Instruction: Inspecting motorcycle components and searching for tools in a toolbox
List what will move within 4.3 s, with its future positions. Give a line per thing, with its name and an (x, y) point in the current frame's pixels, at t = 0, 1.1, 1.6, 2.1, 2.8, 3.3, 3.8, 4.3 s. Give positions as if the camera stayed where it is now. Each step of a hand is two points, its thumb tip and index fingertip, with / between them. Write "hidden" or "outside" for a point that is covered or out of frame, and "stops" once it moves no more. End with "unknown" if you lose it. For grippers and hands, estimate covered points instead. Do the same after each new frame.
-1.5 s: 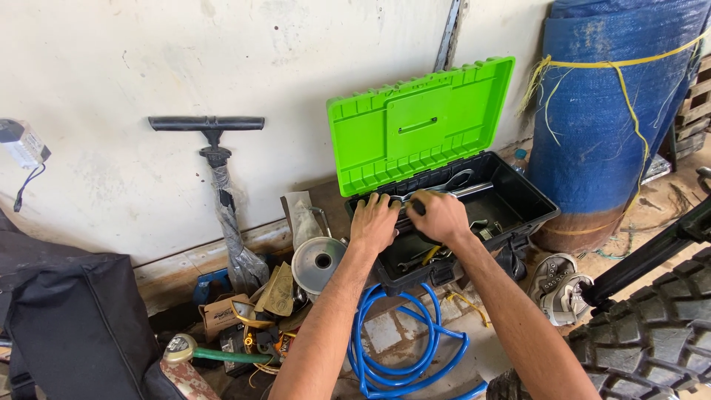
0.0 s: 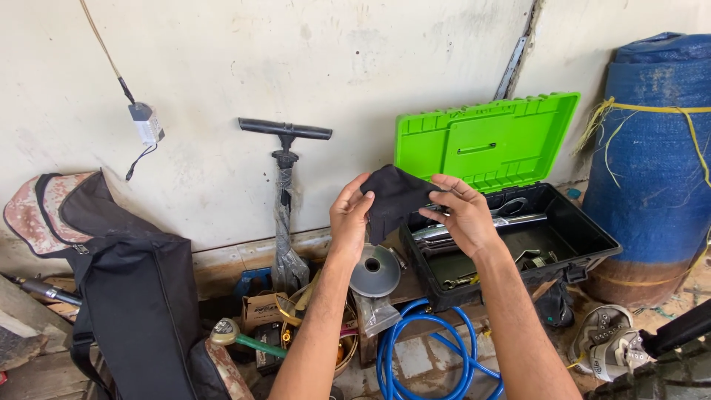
black cloth rag: (392, 198) (429, 221) (426, 208) (420, 209) (420, 207) (422, 209) (425, 215) (429, 221)
left hand: (372, 194)/(366, 178) (412, 201)/(413, 188) (391, 194)/(390, 189) (399, 200)/(397, 174) (382, 189)/(378, 184) (409, 197)/(396, 183) (409, 195)/(405, 187) (413, 199)/(407, 186)
right hand: (432, 197)/(432, 179) (425, 208)/(433, 203) (455, 187)/(471, 170) (436, 209)/(439, 179) (449, 182)/(447, 185) (440, 187)/(447, 181) (420, 195)/(429, 198) (428, 192)/(430, 197)

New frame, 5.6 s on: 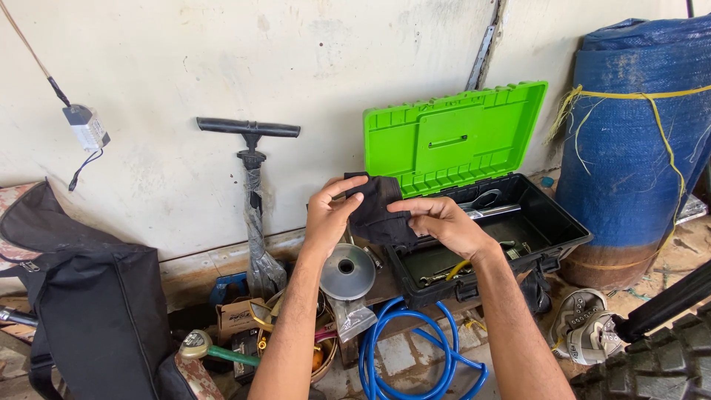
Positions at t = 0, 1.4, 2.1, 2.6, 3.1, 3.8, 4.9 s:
black cloth rag: (378, 209) (392, 197) (390, 205) (390, 205) (408, 182) (410, 179) (376, 163)
left hand: (362, 195)/(362, 176) (377, 204)/(380, 181) (368, 188)/(366, 178) (380, 188)/(382, 211) (399, 204)/(411, 192) (395, 202)/(368, 178) (346, 139)/(363, 144)
right hand: (413, 225)/(394, 206) (405, 192)/(421, 184) (401, 196)/(395, 188) (397, 196)/(390, 194) (409, 188)/(411, 175) (425, 170)/(419, 168) (390, 157)/(385, 147)

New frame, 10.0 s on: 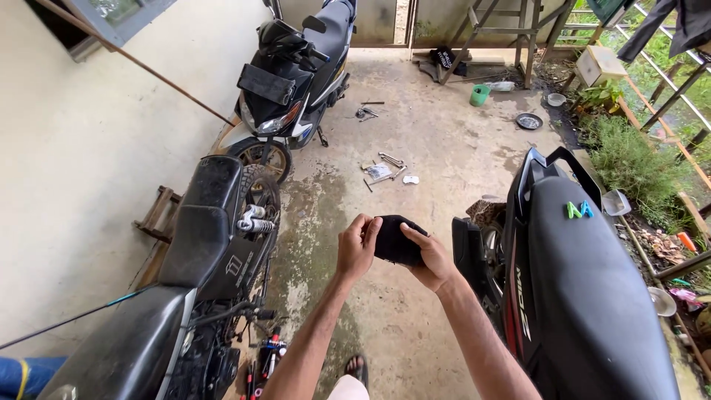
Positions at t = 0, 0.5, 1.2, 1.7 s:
black cloth rag: (397, 240) (399, 144) (414, 76) (426, 39)
left hand: (378, 219)/(376, 233) (388, 129)/(382, 144) (403, 70)/(401, 75) (415, 37)/(413, 40)
right hand: (398, 224)/(396, 227) (401, 130)/(397, 135) (417, 63)/(416, 73) (428, 25)/(427, 36)

